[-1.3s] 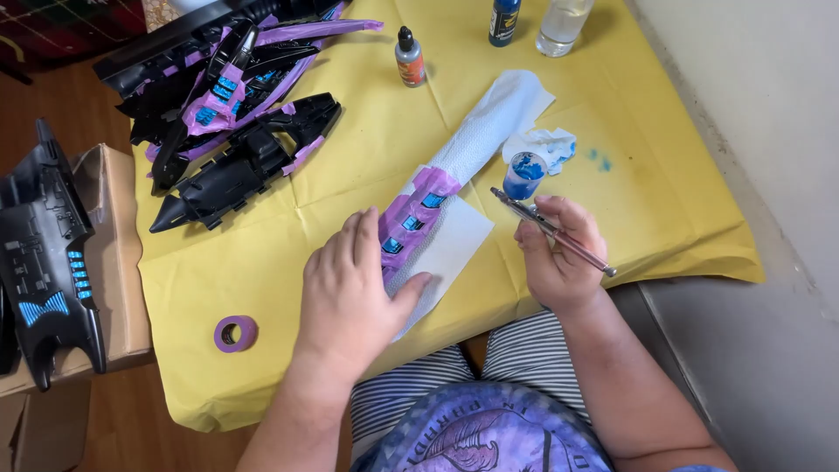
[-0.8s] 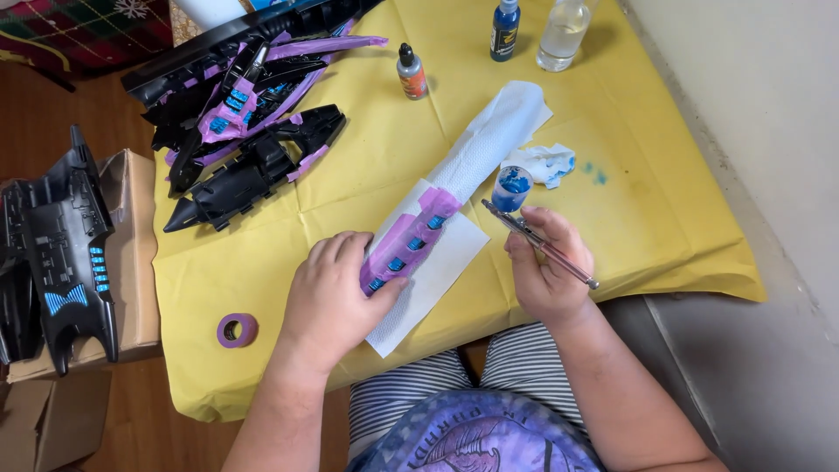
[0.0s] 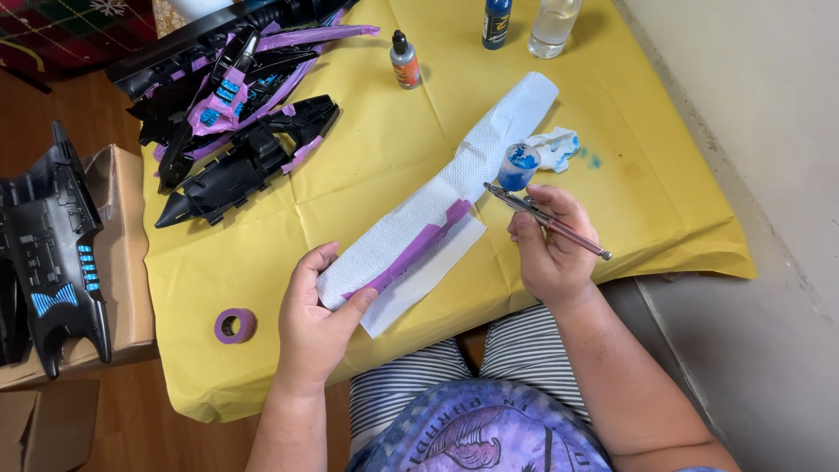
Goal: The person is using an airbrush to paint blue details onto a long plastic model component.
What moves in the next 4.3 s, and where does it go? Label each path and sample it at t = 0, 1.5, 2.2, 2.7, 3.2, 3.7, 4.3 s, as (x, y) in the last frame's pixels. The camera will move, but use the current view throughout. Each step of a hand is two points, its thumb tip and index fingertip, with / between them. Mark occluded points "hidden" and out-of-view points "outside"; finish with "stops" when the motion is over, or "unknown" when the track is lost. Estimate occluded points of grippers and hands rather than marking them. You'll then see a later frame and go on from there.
airbrush with blue paint cup: (535, 215) (498, 251) (495, 256) (499, 257) stops
left hand: (375, 293)/(336, 247) (375, 293)/(328, 265) stops
right hand: (527, 210)/(533, 190) (481, 239)/(484, 224) (477, 245)/(485, 235) (483, 245)/(492, 236) (481, 247)/(491, 236) (485, 243)/(493, 235) (487, 245)/(499, 236)

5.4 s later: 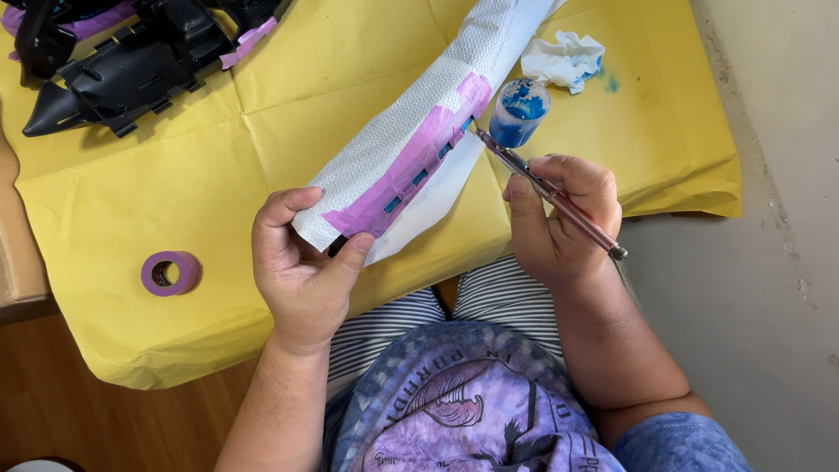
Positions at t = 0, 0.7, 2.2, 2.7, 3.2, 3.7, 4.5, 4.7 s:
airbrush with blue paint cup: (539, 184) (540, 183) (537, 177) (524, 170) (521, 165) (524, 166) (526, 172) (529, 172)
left hand: (366, 234)/(310, 198) (367, 234)/(311, 198) (335, 217)/(282, 184) stops
right hand: (520, 172)/(534, 164) (520, 171)/(534, 159) (521, 163)/(531, 141) (504, 156)/(509, 139) (506, 157)/(517, 145) (505, 155)/(517, 144) (511, 161)/(522, 149) (514, 163)/(526, 148)

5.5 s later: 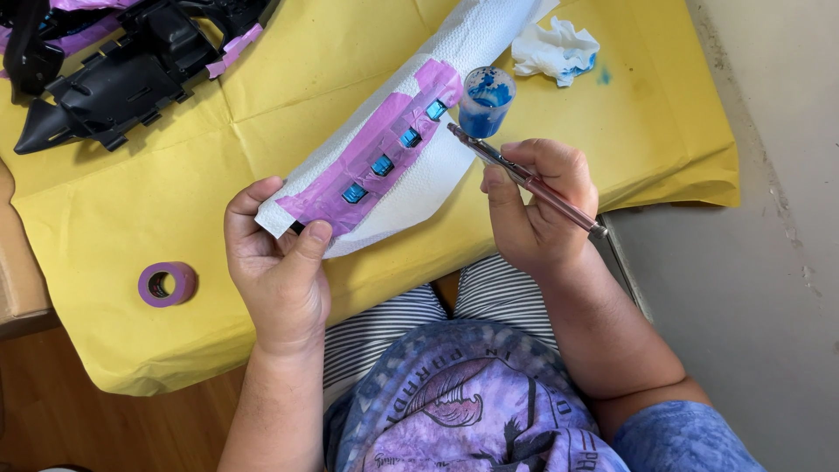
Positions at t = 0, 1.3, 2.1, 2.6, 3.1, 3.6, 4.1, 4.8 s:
long model part masked with purple tape and paper towel: (426, 98) (422, 115) stops
left hand: (324, 222)/(269, 192) (299, 241)/(282, 214) (303, 239)/(287, 214) stops
right hand: (496, 160)/(506, 148) (498, 172)/(508, 151) (500, 167)/(512, 157) (498, 172)/(513, 161) (505, 170)/(516, 157) (497, 177)/(510, 166) stops

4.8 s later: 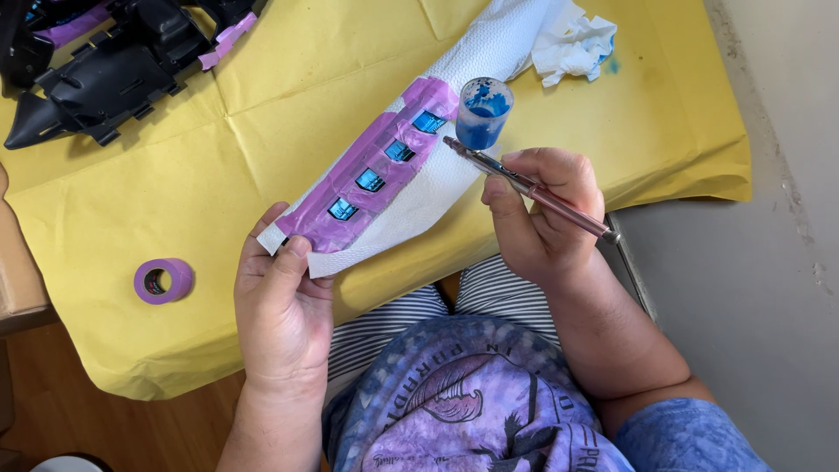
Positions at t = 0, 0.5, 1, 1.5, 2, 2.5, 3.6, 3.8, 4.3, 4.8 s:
long model part masked with purple tape and paper towel: (426, 105) (425, 105) (427, 105) (427, 105) (438, 103) (464, 110) stops
airbrush with blue paint cup: (518, 181) (515, 179) (518, 171) (518, 171) (550, 185) (579, 181) (568, 172) (569, 168) stops
left hand: (305, 237)/(283, 209) (304, 237)/(282, 209) (304, 239)/(283, 211) (304, 240)/(282, 210) (310, 273)/(272, 217) (378, 298)/(312, 219) (388, 293)/(323, 216) stops
right hand: (497, 171)/(513, 157) (494, 169)/(509, 155) (497, 164)/(512, 153) (500, 163)/(514, 149) (528, 177)/(546, 147) (559, 174)/(581, 144) (550, 165)/(581, 155) (550, 161)/(582, 152) (552, 161)/(582, 157) (547, 158)/(581, 151)

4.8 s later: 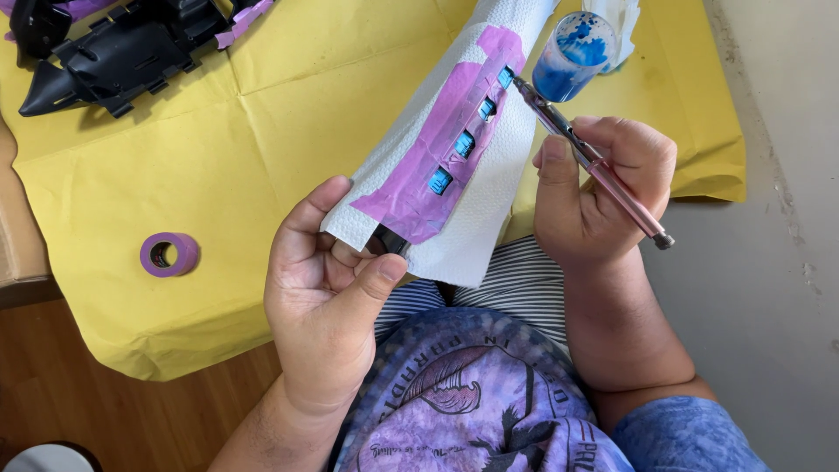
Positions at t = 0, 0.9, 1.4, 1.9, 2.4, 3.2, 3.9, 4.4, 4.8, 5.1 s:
long model part masked with purple tape and paper towel: (478, 85) (440, 89) (437, 91) (437, 91) (437, 91) (438, 92) (450, 94) (426, 79) (434, 65) (438, 78)
airbrush with blue paint cup: (577, 146) (528, 142) (518, 140) (518, 139) (519, 138) (515, 140) (544, 148) (548, 157) (550, 148) (536, 148)
left hand: (398, 263)/(339, 188) (312, 218)/(308, 181) (312, 221)/(308, 182) (312, 220)/(306, 181) (312, 222)/(306, 182) (315, 222)/(308, 183) (315, 220)/(296, 175) (290, 180)/(278, 138) (391, 148)/(335, 79) (396, 159)/(352, 101)
right hand: (557, 139)/(589, 132) (508, 138)/(516, 110) (498, 136)/(513, 114) (496, 137)/(515, 116) (498, 136)/(516, 117) (493, 139)/(514, 119) (522, 147)/(541, 116) (529, 146)/(534, 124) (529, 145)/(538, 117) (513, 147)/(518, 123)

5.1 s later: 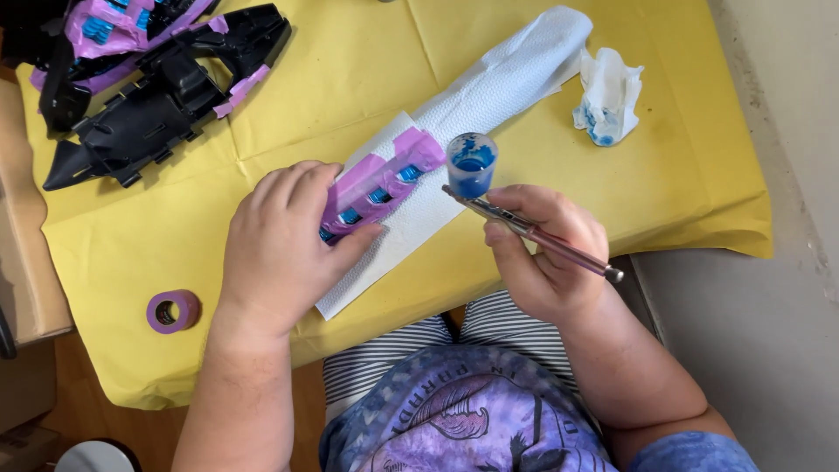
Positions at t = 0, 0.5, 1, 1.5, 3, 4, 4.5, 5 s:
airbrush with blue paint cup: (518, 226) (507, 235) (499, 237) (499, 236) (497, 225) (499, 227) (498, 230) (495, 233)
left hand: (380, 227)/(336, 172) (385, 220)/(341, 178) (384, 223)/(339, 183) (382, 225)/(338, 183) (433, 231)/(355, 167) stops
right hand: (495, 223)/(499, 200) (486, 230)/(489, 209) (479, 235)/(485, 214) (478, 233)/(491, 216) (479, 223)/(486, 204) (479, 225)/(494, 211) (478, 229)/(494, 212) (475, 233)/(492, 216)

